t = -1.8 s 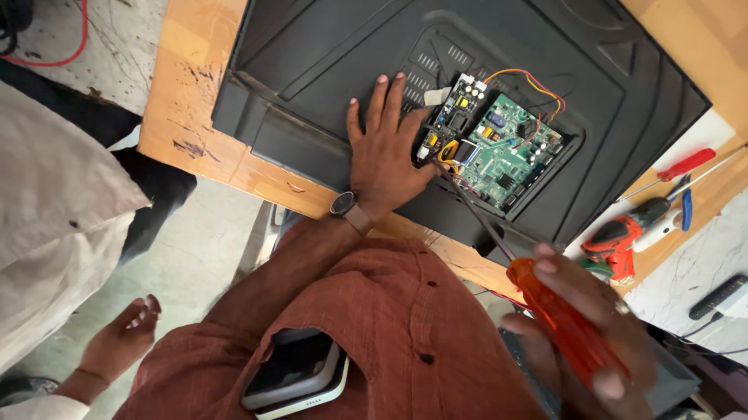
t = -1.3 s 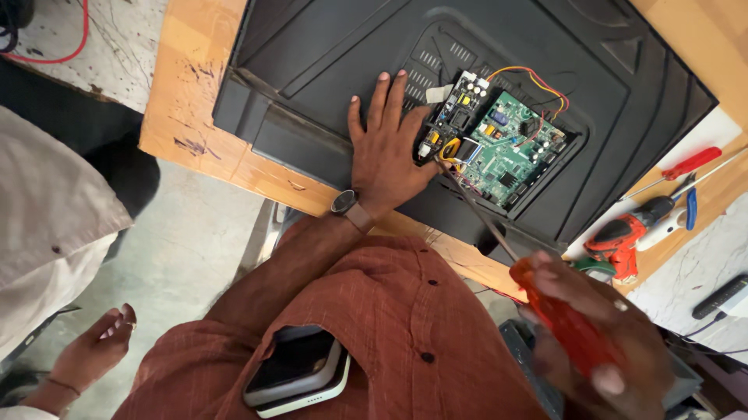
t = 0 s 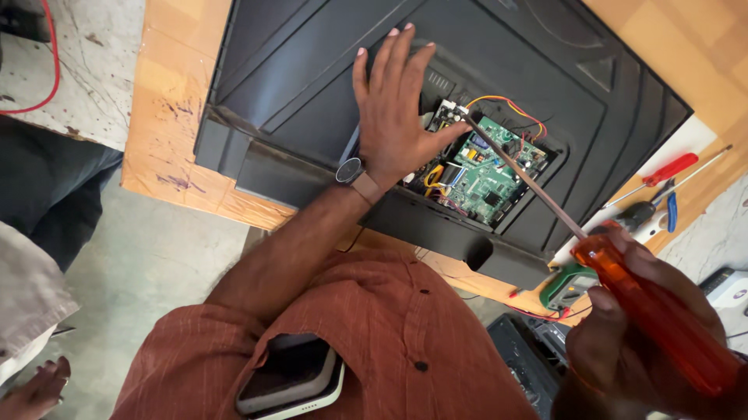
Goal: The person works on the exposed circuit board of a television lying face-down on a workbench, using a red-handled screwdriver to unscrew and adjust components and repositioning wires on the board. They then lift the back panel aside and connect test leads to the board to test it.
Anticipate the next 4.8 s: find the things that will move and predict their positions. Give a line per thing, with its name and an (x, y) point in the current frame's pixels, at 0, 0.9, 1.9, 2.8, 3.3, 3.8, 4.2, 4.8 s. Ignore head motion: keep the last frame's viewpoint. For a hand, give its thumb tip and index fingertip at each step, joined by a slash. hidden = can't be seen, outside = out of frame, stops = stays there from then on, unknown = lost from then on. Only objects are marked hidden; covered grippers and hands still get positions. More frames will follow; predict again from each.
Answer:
long screwdriver with translucent orange-red handle: (590, 246) (587, 219) (587, 208) (588, 204) (586, 211) stops
left hand: (468, 124)/(428, 45) (464, 120)/(426, 50) (465, 125)/(455, 101) (465, 125)/(451, 102) stops
right hand: (607, 287)/(636, 268) (603, 262)/(648, 221) (605, 244)/(651, 197) (610, 240)/(654, 191) (606, 255)/(711, 241) (620, 233)/outside (605, 252)/(747, 293) (606, 240)/outside

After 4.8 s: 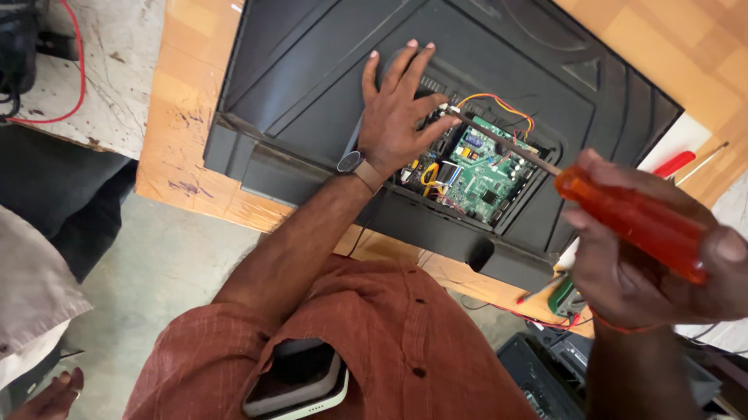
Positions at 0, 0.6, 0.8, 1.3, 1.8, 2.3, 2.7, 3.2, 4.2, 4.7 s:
long screwdriver with translucent orange-red handle: (569, 181) (563, 179) (572, 184) (702, 288) (694, 279) (609, 251) (597, 237) stops
red, yellow and black wire bundle: (496, 99) (496, 99) (496, 99) (496, 99) (496, 99) (496, 99) (496, 99) (503, 95) (451, 97) (455, 99)
left hand: (454, 123)/(440, 103) (456, 124)/(443, 103) (456, 129)/(445, 97) (441, 139)/(437, 103) (412, 139)/(410, 100) (405, 184)/(403, 168) (428, 163)/(414, 149) (496, 101)/(497, 89) (436, 95)/(435, 90) (443, 107)/(462, 83)
right hand: (588, 208)/(714, 207) (585, 211)/(709, 208) (595, 208)/(743, 223) (701, 312)/(728, 313) (665, 296)/(667, 299) (570, 271)/(576, 263) (506, 149)/(560, 110) (505, 109)/(512, 94) (463, 111)/(462, 94) (463, 105)/(458, 96)

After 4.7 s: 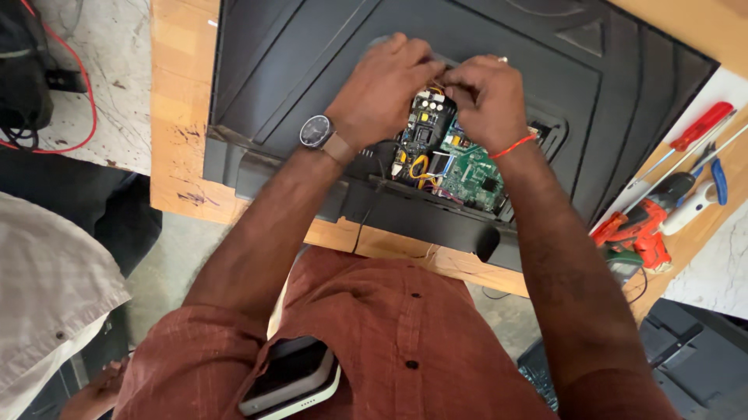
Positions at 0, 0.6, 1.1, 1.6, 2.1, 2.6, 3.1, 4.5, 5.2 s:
red, yellow and black wire bundle: (437, 84) (429, 83) (435, 85) (432, 88) (431, 86) (435, 86) (432, 86) (426, 85) (422, 79)
left hand: (424, 94)/(440, 67) (408, 98)/(422, 86) (413, 91)/(428, 83) (410, 97)/(415, 93) (407, 93)/(416, 84) (411, 89)/(412, 73) (405, 97)/(411, 83) (414, 74)/(407, 73) (413, 92)/(406, 97)
right hand: (450, 89)/(443, 80) (453, 95)/(446, 85) (455, 103)/(449, 77) (449, 109)/(443, 92) (448, 107)/(445, 96) (453, 111)/(453, 73) (449, 110)/(447, 101) (445, 112)/(449, 104) (451, 106)/(422, 70)

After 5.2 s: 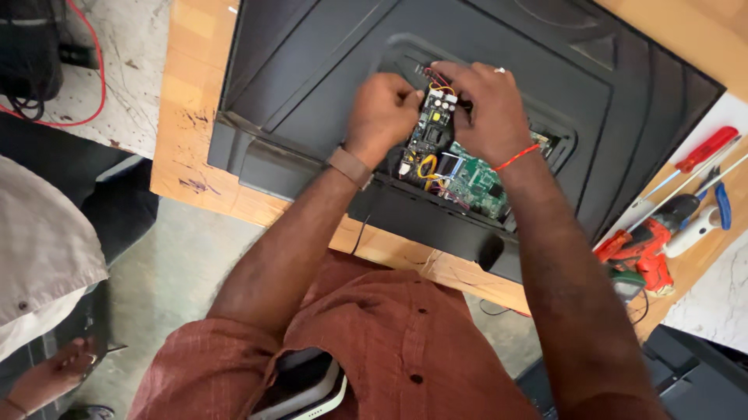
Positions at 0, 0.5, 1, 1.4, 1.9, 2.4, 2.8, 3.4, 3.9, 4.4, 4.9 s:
left hand: (425, 93)/(416, 98) (430, 108)/(432, 106) (428, 112)/(436, 107) (416, 98)/(422, 84) (421, 104)/(424, 101) (419, 98)/(426, 89) (413, 108)/(412, 97) (416, 109)/(410, 109) (407, 115)/(410, 113) (398, 132)/(394, 112) (403, 180)/(398, 133)
right hand: (462, 108)/(436, 69) (444, 92)/(445, 78) (444, 84)/(433, 79) (449, 99)/(431, 91) (463, 96)/(450, 64) (461, 95)/(444, 65) (469, 109)/(457, 71) (464, 115)/(461, 61) (460, 127)/(463, 69) (464, 129)/(467, 83) (522, 176)/(541, 145)

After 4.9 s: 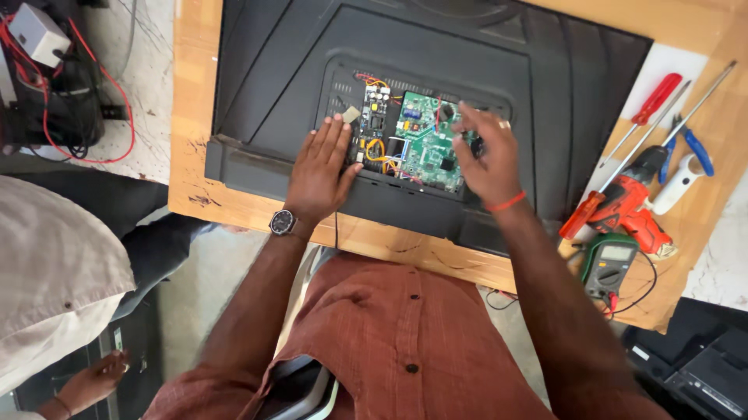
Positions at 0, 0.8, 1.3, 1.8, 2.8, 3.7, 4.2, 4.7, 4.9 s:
strip of clear adhesive tape: hidden hidden hidden hidden hidden outside outside outside (173, 31)
left hand: (359, 164)/(346, 123) (340, 204)/(323, 165) (169, 189)/(123, 164) outside outside outside outside outside (134, 32)/(135, 33)
right hand: (458, 140)/(461, 106) (498, 190)/(501, 168) (364, 167)/(355, 145) (223, 139)/(207, 76) (19, 61)/(33, 51) outside outside outside (204, 38)/(223, 46)

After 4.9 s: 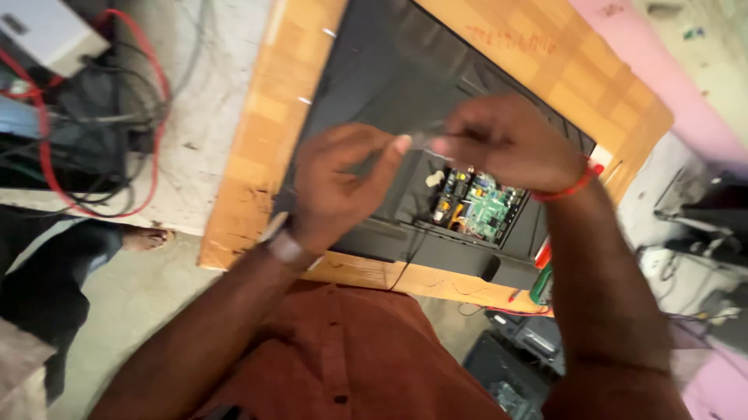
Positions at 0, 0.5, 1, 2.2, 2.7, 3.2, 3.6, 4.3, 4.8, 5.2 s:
red, yellow and black wire bundle: (471, 170) (471, 170) (450, 149) (451, 153) (461, 155) stops
strip of clear adhesive tape: (422, 140) (481, 145) (444, 159) (432, 147) (434, 145) (437, 142) (434, 143) (440, 144) (444, 144) hidden
left hand: (399, 142)/(395, 141) (441, 150)/(464, 128) (432, 160)/(435, 155) (426, 167)/(438, 152) (416, 181)/(431, 160) (421, 180)/(427, 161) (411, 181)/(419, 161) (411, 181)/(426, 158) (405, 183)/(423, 158) (413, 233)/(423, 197)
right hand: (438, 147)/(452, 157) (501, 160)/(500, 168) (465, 161)/(464, 168) (436, 157)/(445, 148) (440, 155)/(463, 131) (441, 138)/(458, 127) (437, 134)/(451, 122) (442, 130)/(459, 119) (472, 146)/(489, 128) (447, 286)/(454, 276)

